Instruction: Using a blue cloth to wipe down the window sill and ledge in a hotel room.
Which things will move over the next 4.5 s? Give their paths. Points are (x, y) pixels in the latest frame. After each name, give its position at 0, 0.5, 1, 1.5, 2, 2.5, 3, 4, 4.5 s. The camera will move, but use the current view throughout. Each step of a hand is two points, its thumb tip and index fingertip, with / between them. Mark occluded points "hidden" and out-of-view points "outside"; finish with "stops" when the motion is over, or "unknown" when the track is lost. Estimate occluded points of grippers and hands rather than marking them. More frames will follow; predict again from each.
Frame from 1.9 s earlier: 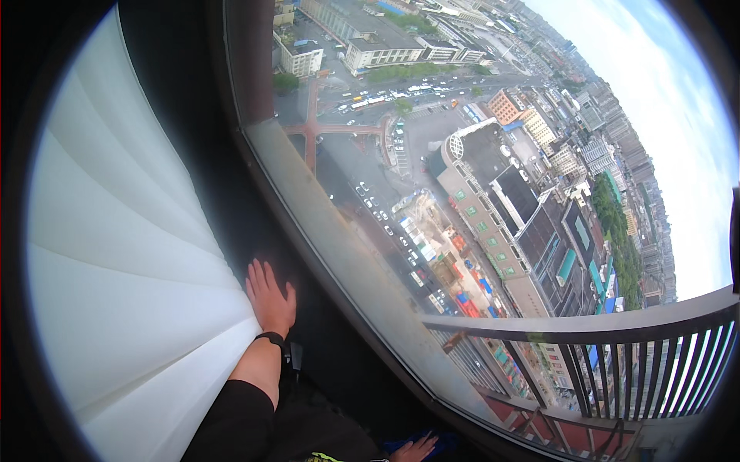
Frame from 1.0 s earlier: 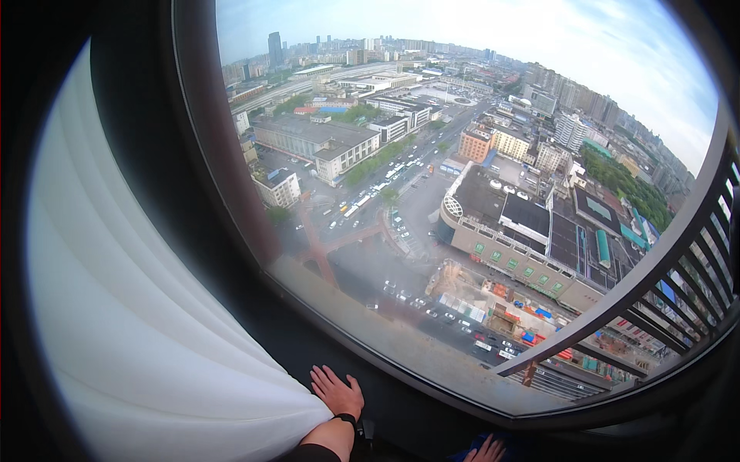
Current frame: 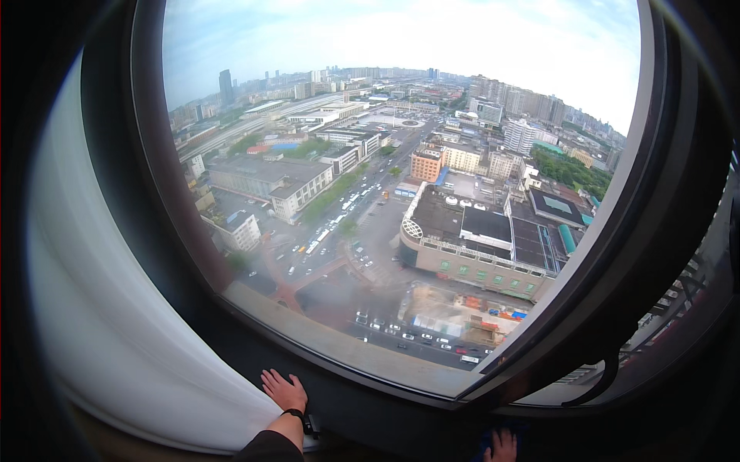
blue cloth: (499, 444) (538, 446) (527, 445) (490, 445) (518, 445) (545, 442) (577, 432) (541, 430) hidden
right hand: (488, 449)/(495, 431) (529, 445)/(539, 429) (523, 437)/(540, 429) (478, 443)/(495, 427) (507, 450)/(515, 432) (535, 449)/(540, 431) (573, 430)/(584, 418) (532, 449)/(535, 430) (564, 434)/(579, 425)

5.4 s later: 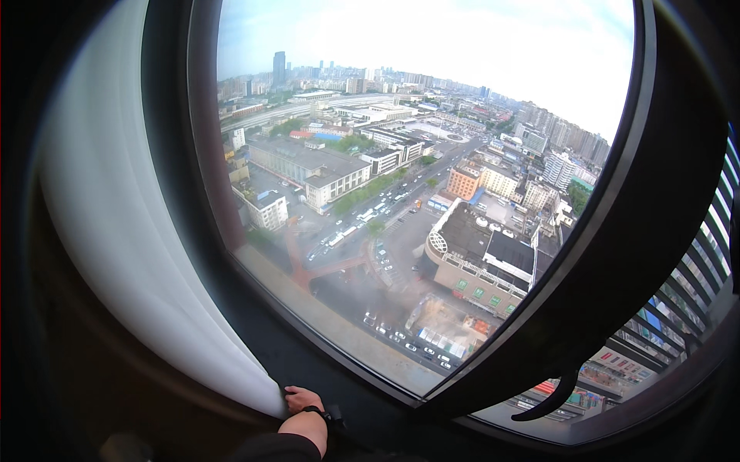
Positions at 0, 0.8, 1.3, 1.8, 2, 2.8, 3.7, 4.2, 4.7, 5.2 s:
right hand: outside outside outside outside outside outside outside outside outside outside/(507, 461)

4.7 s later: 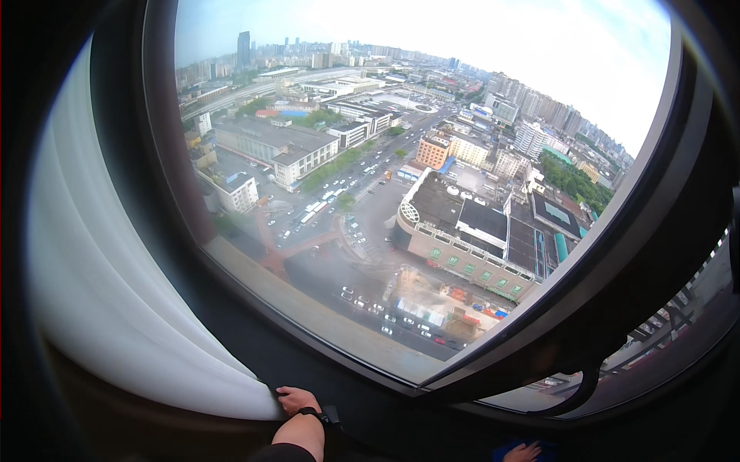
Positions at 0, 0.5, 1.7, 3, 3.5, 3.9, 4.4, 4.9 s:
blue cloth: (524, 450) (493, 449) (481, 445) (512, 451) (492, 445) (473, 438) (442, 436) (511, 446)
left hand: (275, 388)/(287, 397) (278, 388)/(290, 398) (275, 386)/(286, 393) (303, 407)/(275, 407) (306, 361)/(285, 347) unknown
right hand: (522, 445)/(537, 442) (486, 444)/(504, 436) (475, 453)/(480, 435) (510, 442)/(527, 432) (488, 436)/(507, 425) (457, 439)/(475, 421) (440, 442)/(443, 419) (505, 439)/(523, 426)

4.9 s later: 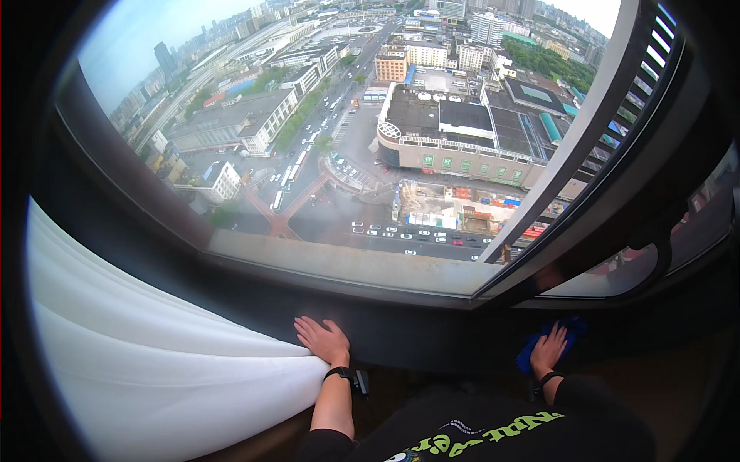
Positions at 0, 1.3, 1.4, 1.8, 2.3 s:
blue cloth: (550, 344) (552, 339) (561, 342) (592, 345) (573, 349)
right hand: (543, 338)/(557, 321) (545, 346)/(548, 324) (556, 346)/(562, 325) (589, 331)/(604, 321) (561, 359)/(570, 332)

